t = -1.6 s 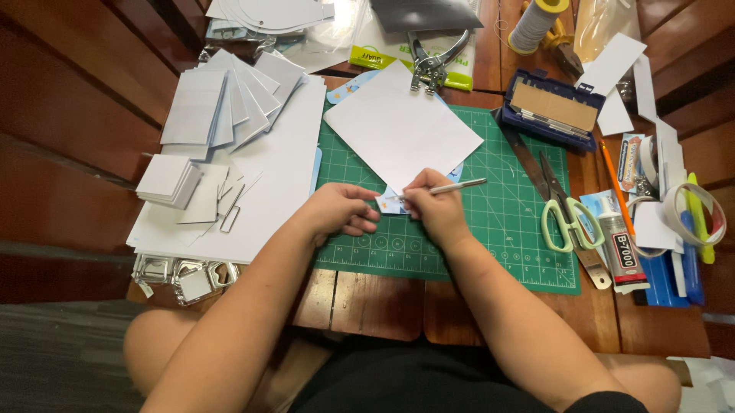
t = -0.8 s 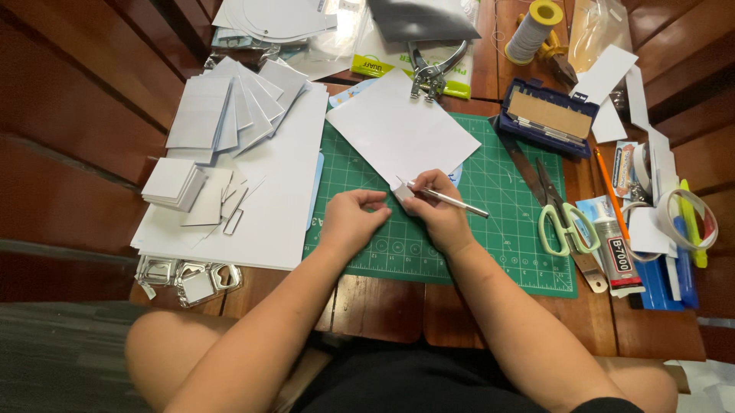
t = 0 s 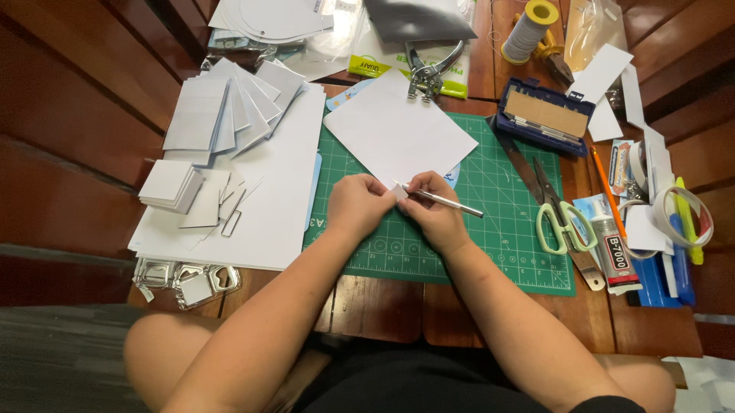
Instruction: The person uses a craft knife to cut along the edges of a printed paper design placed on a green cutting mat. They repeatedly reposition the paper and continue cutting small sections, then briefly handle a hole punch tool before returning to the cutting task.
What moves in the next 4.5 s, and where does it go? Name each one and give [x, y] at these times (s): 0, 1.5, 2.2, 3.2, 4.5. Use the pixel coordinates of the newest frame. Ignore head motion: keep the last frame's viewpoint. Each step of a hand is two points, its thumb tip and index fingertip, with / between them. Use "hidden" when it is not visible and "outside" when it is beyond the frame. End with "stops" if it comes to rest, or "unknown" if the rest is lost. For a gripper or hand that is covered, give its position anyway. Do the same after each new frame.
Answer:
silver craft knife: [443, 201] [411, 216] [464, 204] [478, 179] [450, 181]
blue printed paper cutout: [450, 176] [443, 186] [409, 216] [442, 241] [470, 173]
white square paper sheet: [401, 133] [401, 133] [400, 145] [400, 181] [433, 117]
left hand: [394, 194]/[388, 198] [359, 200]/[365, 215] [374, 217]/[372, 215] [385, 238]/[378, 218] [389, 187]/[383, 186]
right hand: [402, 200]/[413, 190] [372, 224]/[385, 201] [431, 185]/[427, 181] [448, 184]/[472, 171] [430, 168]/[420, 167]

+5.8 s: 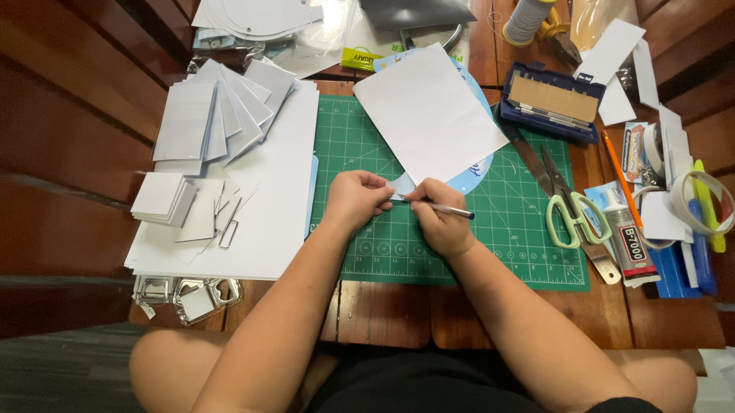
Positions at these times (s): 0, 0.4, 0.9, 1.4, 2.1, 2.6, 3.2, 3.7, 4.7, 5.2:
silver craft knife: [436, 206] [439, 203] [442, 198] [456, 189] [445, 197] [431, 211] [424, 216] [429, 222] [445, 221] [447, 212]
left hand: [390, 191]/[387, 187] [391, 193]/[389, 188] [390, 194]/[389, 188] [394, 187]/[391, 185] [401, 196]/[399, 178] [396, 200]/[399, 176] [395, 201]/[392, 174] [379, 187]/[380, 177] [392, 216]/[390, 207] [394, 214]/[396, 209]
right hand: [414, 201]/[407, 196] [417, 200]/[410, 198] [417, 199]/[410, 197] [439, 167]/[427, 171] [407, 198]/[419, 185] [408, 200]/[413, 195] [409, 200]/[410, 201] [409, 200]/[412, 203] [419, 213]/[428, 208] [422, 213]/[428, 193]

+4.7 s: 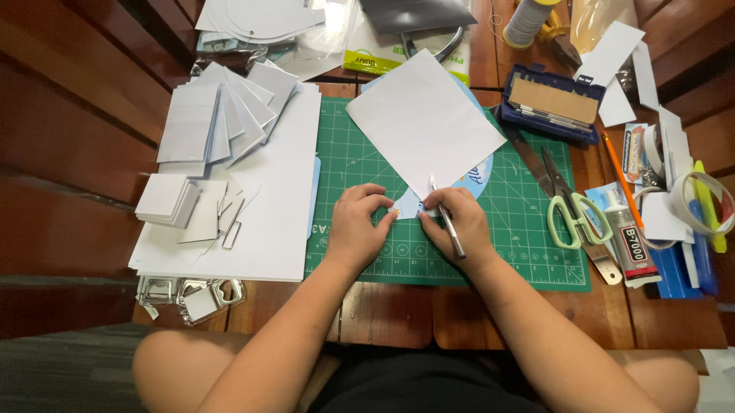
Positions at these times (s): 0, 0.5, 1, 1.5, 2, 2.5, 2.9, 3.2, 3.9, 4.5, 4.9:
silver craft knife: [447, 221] [448, 212] [477, 195] [462, 203] [455, 215] [452, 219] stops
blue printed paper cutout: [473, 179] [475, 173] [464, 154] [462, 159] stops
white square paper sheet: [426, 124] [426, 124] [400, 113] stops
left hand: [394, 216]/[391, 207] [395, 214]/[397, 210] [409, 207]/[408, 207] [408, 206]/[407, 205] [409, 206]/[407, 205] [409, 207]/[407, 205] [408, 207]/[406, 205] [409, 207]/[407, 205] [407, 208]/[411, 189] stops
right hand: [421, 213]/[430, 208] [423, 213]/[429, 194] [460, 176]/[441, 172] [431, 194]/[426, 183] [426, 205]/[425, 197] [428, 207]/[426, 203] [428, 207]/[425, 205] [427, 206]/[425, 207] stops

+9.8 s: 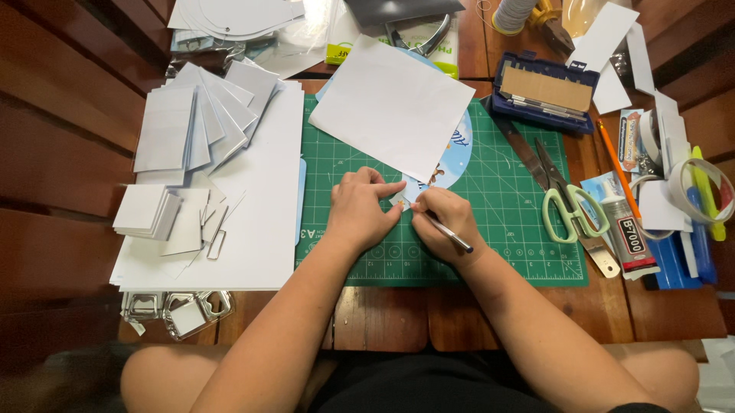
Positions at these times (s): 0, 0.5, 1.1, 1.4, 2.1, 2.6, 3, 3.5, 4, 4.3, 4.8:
silver craft knife: [440, 227] [441, 227] [441, 228] [441, 229] [442, 229] [446, 231] [483, 201] [491, 193] [487, 192] [485, 191] [480, 188]
left hand: [398, 209]/[403, 189] [399, 207]/[403, 189] [398, 208]/[403, 189] [399, 208]/[403, 189] [398, 208]/[403, 189] [398, 208]/[404, 188] [397, 210]/[402, 189] [411, 207]/[408, 205] [362, 165]/[367, 176] [302, 134]/[305, 146] [259, 147]/[257, 159]
right hand: [416, 207]/[423, 215] [417, 208]/[424, 217] [419, 209]/[424, 216] [419, 210]/[424, 217] [420, 210]/[427, 219] [422, 212]/[430, 222] [441, 193]/[441, 190] [461, 177]/[459, 177] [457, 178]/[456, 175] [456, 176]/[456, 175] [455, 172]/[458, 168]

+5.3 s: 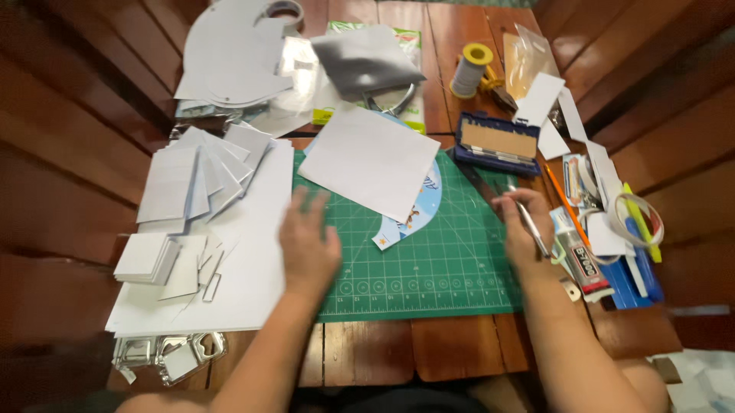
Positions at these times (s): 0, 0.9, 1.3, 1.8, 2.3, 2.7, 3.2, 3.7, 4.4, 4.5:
silver craft knife: [528, 221] [514, 138] [542, 119] [508, 163] [492, 154] [495, 160] [494, 170] hidden hidden hidden
dark blue knife case: [496, 146] [496, 146] [496, 146] [496, 146] [496, 146] [496, 146] [492, 154] [495, 169] [500, 154] [509, 148]
left hand: [321, 229]/[315, 188] [387, 258]/[388, 246] stops
right hand: [500, 200]/[501, 195] [533, 153]/[531, 145] [535, 125]/[531, 122] [514, 151]/[503, 154] [504, 156]/[487, 155] [492, 164]/[487, 162] [496, 180]/[511, 103] [530, 196]/[514, 160] [526, 183]/[512, 153] [531, 176]/[518, 153]

